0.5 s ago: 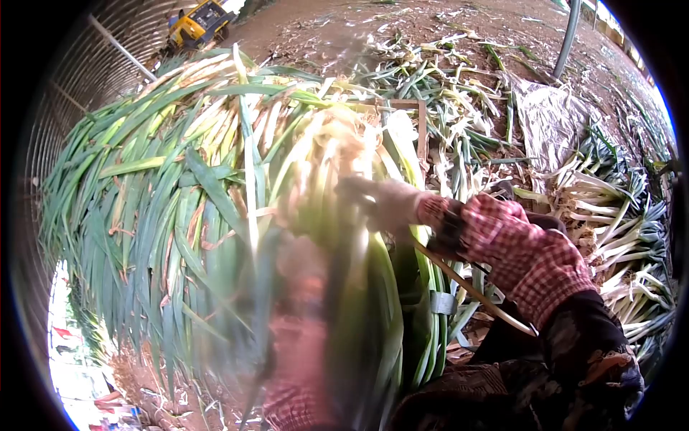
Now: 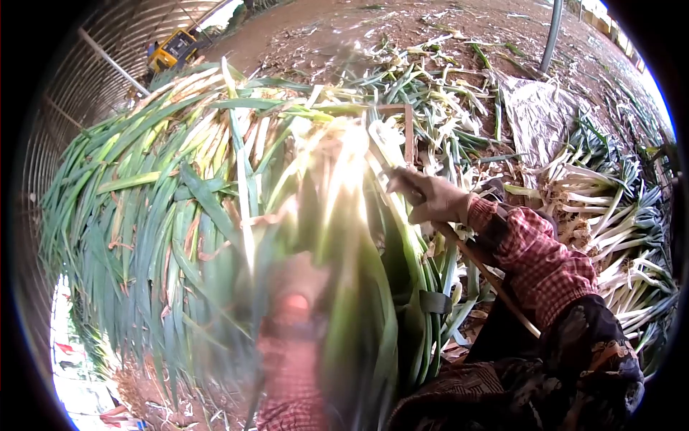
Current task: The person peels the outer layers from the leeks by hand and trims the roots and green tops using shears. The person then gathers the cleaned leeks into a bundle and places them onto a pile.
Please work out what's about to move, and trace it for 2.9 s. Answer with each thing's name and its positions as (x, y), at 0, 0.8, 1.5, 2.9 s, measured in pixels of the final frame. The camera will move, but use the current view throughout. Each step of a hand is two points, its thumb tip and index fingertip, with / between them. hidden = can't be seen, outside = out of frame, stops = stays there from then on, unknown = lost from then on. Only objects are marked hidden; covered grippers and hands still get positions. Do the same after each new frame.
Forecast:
air blow gun with hose: (403, 183) (371, 224) (382, 227) (396, 207)
left hand: (333, 260)/(311, 265) (362, 254)/(351, 251) (399, 254)/(390, 252) (329, 249)/(298, 242)
right hand: (405, 222)/(387, 169) (395, 243)/(356, 213) (406, 248)/(373, 228) (415, 248)/(386, 219)

